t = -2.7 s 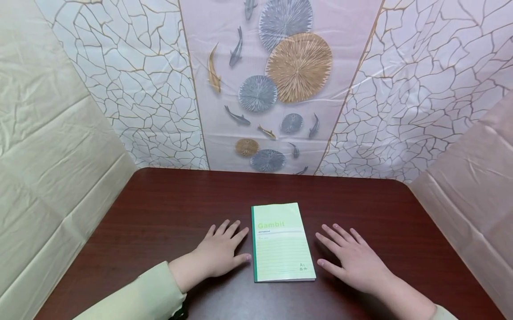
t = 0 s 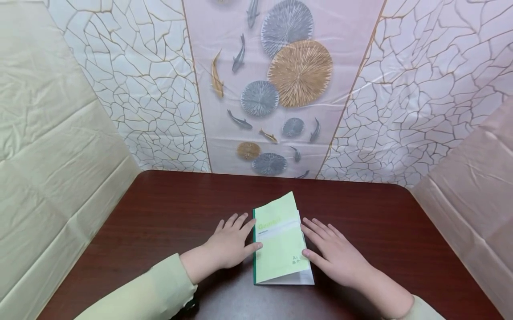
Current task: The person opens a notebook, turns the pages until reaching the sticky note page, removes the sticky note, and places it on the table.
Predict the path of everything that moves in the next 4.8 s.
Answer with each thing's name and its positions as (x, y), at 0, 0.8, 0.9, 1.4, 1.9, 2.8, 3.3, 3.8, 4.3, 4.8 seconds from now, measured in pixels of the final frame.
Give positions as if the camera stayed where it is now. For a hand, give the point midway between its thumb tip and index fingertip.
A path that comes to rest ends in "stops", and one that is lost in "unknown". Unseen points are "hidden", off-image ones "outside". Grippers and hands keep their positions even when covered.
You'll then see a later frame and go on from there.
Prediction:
green-covered lined notebook: (281, 242) (273, 243) (273, 243) (272, 244) (270, 244) (259, 243) (257, 245) stops
left hand: (264, 230) (274, 209) (274, 208) unknown
right hand: (306, 237) (280, 236) (278, 237) (276, 237) (288, 244) (302, 253) (304, 257) unknown

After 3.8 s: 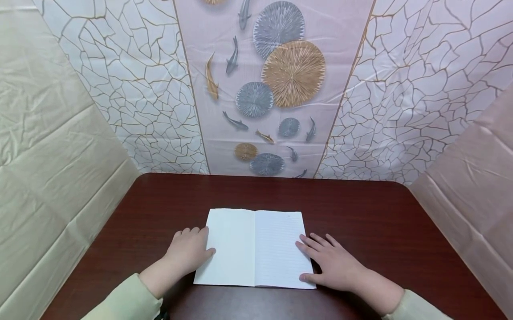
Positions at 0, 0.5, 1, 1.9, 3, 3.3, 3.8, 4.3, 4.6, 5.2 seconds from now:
left hand: (216, 238) (218, 244) (231, 243) (265, 258) unknown

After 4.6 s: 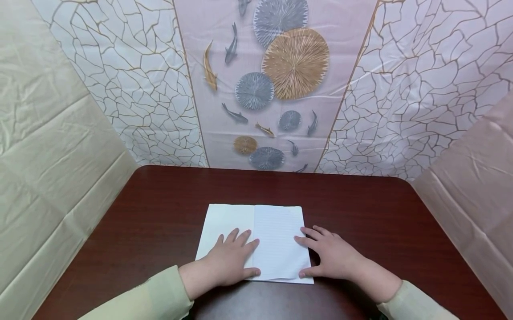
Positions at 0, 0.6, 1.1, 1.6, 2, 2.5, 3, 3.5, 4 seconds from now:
left hand: (265, 254) (269, 264) (283, 271) (285, 264) (286, 265) (284, 262) (279, 252) (268, 237) (245, 232)
right hand: (301, 253) (301, 252) (301, 251) (301, 251) (302, 251) (309, 248) (312, 249) (307, 251) (306, 252)

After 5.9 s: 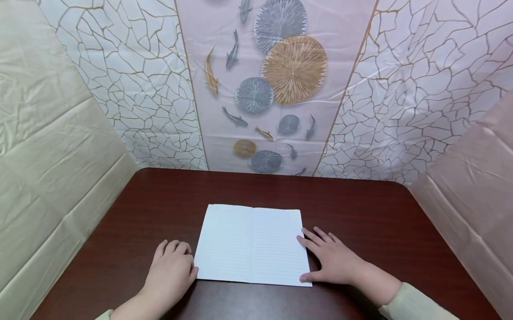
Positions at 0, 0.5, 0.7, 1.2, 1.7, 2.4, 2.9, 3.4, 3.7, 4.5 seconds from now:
left hand: (197, 270) (196, 270) (196, 269) (210, 259) (250, 254) (265, 260) (265, 259) unknown

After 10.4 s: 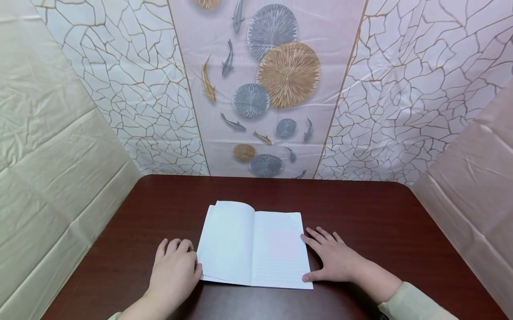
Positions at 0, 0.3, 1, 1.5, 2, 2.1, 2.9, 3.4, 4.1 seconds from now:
left hand: (201, 266) (200, 271) (201, 273) (203, 268) (238, 256) (250, 255) (266, 258) unknown

